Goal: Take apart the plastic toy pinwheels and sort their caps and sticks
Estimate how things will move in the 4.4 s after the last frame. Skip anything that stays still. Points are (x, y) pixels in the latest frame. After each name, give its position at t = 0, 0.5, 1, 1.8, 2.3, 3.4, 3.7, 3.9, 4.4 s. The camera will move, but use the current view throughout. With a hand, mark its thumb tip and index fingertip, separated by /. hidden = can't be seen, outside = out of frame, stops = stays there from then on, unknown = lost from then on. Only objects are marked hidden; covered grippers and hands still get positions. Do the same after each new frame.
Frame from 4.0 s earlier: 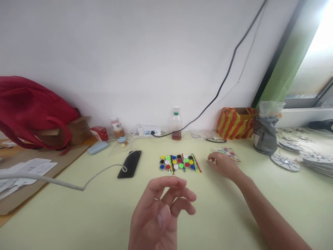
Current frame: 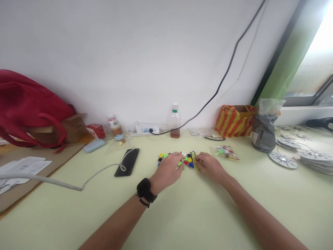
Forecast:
green plastic cap: (185, 159) (186, 157) (182, 157) (177, 179) (177, 179) stops
left hand: (184, 163)/(188, 160) (186, 160)/(188, 158) (184, 160)/(185, 155) (180, 182)/(180, 178) (181, 183)/(181, 179) stops
right hand: (198, 162)/(195, 163) (200, 162)/(198, 162) (202, 162)/(201, 163) (202, 156)/(202, 157) (195, 157)/(191, 157) (196, 157)/(188, 156) (196, 157)/(187, 156) (197, 157)/(188, 156) (204, 154)/(200, 155)

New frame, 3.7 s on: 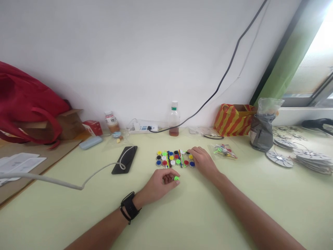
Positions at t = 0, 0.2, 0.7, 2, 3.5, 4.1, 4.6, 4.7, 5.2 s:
green plastic cap: (176, 178) (177, 179) (176, 179) (176, 179) (177, 179) (176, 179) (172, 166) (173, 167) (175, 168)
green plastic stick: hidden hidden hidden hidden hidden (202, 158) (172, 165) (169, 168) (175, 169)
left hand: (180, 182)/(180, 179) (179, 182)/(179, 179) (179, 182)/(179, 179) (180, 182)/(180, 180) (180, 182)/(180, 180) (180, 183)/(179, 181) (175, 173)/(174, 164) (176, 174)/(175, 165) (175, 174)/(175, 168)
right hand: (195, 155)/(187, 154) (196, 155)/(188, 154) (203, 153)/(199, 153) (205, 153)/(200, 155) (204, 154)/(200, 155) (207, 153)/(203, 155) (183, 166)/(183, 162) (179, 169)/(180, 167) (180, 170)/(179, 172)

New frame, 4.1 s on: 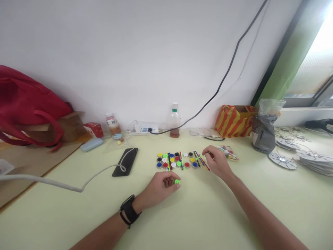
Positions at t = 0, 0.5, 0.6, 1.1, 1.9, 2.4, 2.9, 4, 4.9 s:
green plastic cap: (177, 182) (172, 169) (174, 170) (175, 171) stops
green plastic stick: (203, 160) (172, 168) (170, 171) (175, 172) (177, 176) stops
left hand: (180, 186)/(180, 183) (176, 176)/(175, 167) (176, 176)/(176, 167) (175, 176)/(175, 171) stops
right hand: (207, 155)/(204, 157) (183, 168)/(184, 165) (180, 172)/(181, 169) (180, 172)/(180, 174) (184, 168)/(181, 168) (182, 168)/(188, 181) (181, 172)/(179, 158) (182, 173)/(182, 154) (182, 174)/(178, 162)

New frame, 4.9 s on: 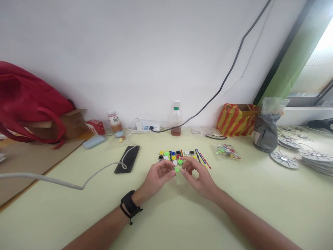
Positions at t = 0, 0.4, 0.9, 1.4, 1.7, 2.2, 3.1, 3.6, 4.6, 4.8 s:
green plastic cap: (177, 169) (176, 169) (178, 170) (177, 170) (178, 169) hidden hidden hidden (217, 158) (217, 158)
green plastic stick: (177, 175) (177, 174) (179, 168) hidden hidden hidden hidden hidden (220, 154) (220, 154)
yellow plastic stick: hidden hidden hidden (204, 162) (204, 162) (204, 162) hidden hidden (198, 156) (196, 159)
left hand: (176, 173)/(175, 168) (176, 172)/(174, 168) (177, 174)/(175, 169) (177, 174)/(175, 168) (177, 174)/(174, 168) (179, 174)/(178, 172) (179, 175)/(178, 174) (179, 176)/(178, 175) (180, 176)/(179, 175) (179, 173)/(179, 167)
right hand: (184, 172)/(180, 160) (186, 166)/(191, 180) (185, 169)/(182, 170) (217, 154)/(219, 154) (190, 164)/(187, 162) (202, 151)/(201, 152) (204, 159)/(201, 162) (207, 154)/(207, 158) (196, 156)/(196, 157) (192, 160)/(192, 161)

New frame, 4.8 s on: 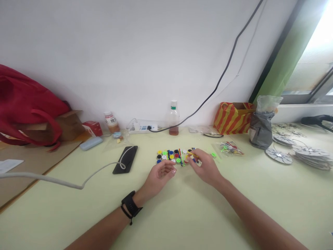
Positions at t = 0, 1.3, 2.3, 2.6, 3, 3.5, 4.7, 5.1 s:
yellow plastic cap: (188, 158) (173, 167) (178, 172) (176, 169) (175, 167) (176, 167) (176, 171) (203, 142)
yellow plastic stick: (194, 158) (169, 171) (180, 177) (178, 175) (175, 171) (178, 176) (175, 174) (202, 139)
right hand: (190, 158)/(189, 159) (177, 169)/(179, 171) (183, 164)/(182, 156) (188, 165)/(183, 154) (183, 165)/(189, 174) (180, 170)/(180, 169) (178, 174)/(176, 172) (205, 144)/(205, 144)

